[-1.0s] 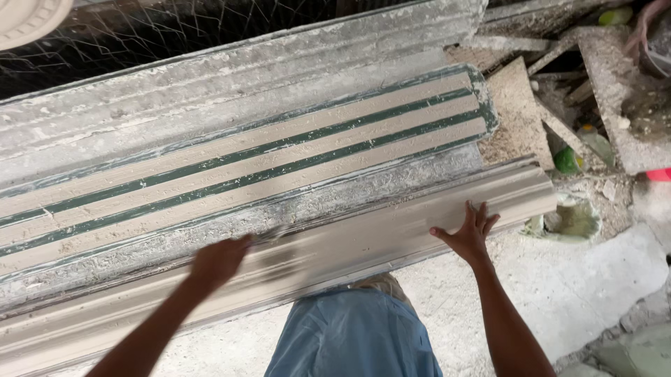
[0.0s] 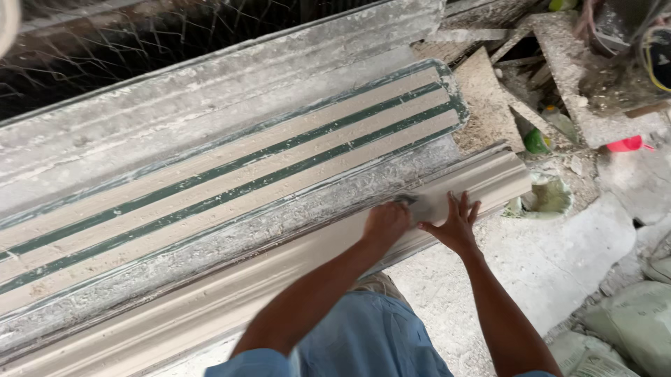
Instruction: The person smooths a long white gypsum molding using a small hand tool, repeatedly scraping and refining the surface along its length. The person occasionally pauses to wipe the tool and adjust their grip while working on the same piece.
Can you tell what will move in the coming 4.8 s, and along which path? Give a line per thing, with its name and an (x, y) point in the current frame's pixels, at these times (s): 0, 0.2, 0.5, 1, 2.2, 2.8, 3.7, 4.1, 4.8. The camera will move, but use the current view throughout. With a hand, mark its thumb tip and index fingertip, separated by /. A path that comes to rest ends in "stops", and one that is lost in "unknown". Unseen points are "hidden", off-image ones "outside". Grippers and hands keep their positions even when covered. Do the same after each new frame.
small dark metal hand scraper: (404, 201) (341, 226) (410, 199) (324, 220) (409, 182) (411, 184) (361, 198) (430, 171) (443, 170)
left hand: (400, 213)/(397, 206) (330, 243)/(331, 232) (404, 213)/(403, 210) (312, 234)/(311, 223) (402, 190)/(400, 186) (400, 193)/(406, 180) (360, 208)/(356, 199) (421, 179)/(418, 171) (435, 177)/(436, 165)
right hand: (418, 229)/(452, 194) (416, 230)/(451, 195) (416, 231)/(450, 196) (404, 233)/(439, 199) (488, 168)/(494, 179) (509, 155)/(500, 158) (505, 157)/(491, 173) (504, 160)/(490, 176) (500, 169)/(487, 180)

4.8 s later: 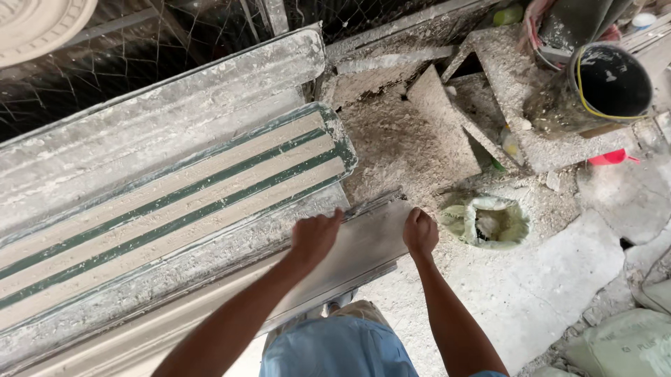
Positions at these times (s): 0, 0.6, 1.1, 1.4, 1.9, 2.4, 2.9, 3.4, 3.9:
small dark metal hand scraper: (349, 214) (333, 230) (361, 221) (370, 218) (412, 197) (384, 200) (387, 201) (168, 372) outside
left hand: (340, 222)/(344, 208) (326, 244)/(332, 228) (352, 233)/(360, 221) (366, 225)/(370, 215) (396, 215)/(395, 208) (369, 211)/(372, 203) (375, 219)/(374, 202) outside outside
right hand: (417, 209)/(410, 218) (416, 210)/(408, 222) (418, 209)/(411, 220) (419, 211)/(411, 224) (418, 210)/(409, 219) (418, 211)/(410, 224) (422, 203)/(418, 211) (287, 252)/(289, 248) outside

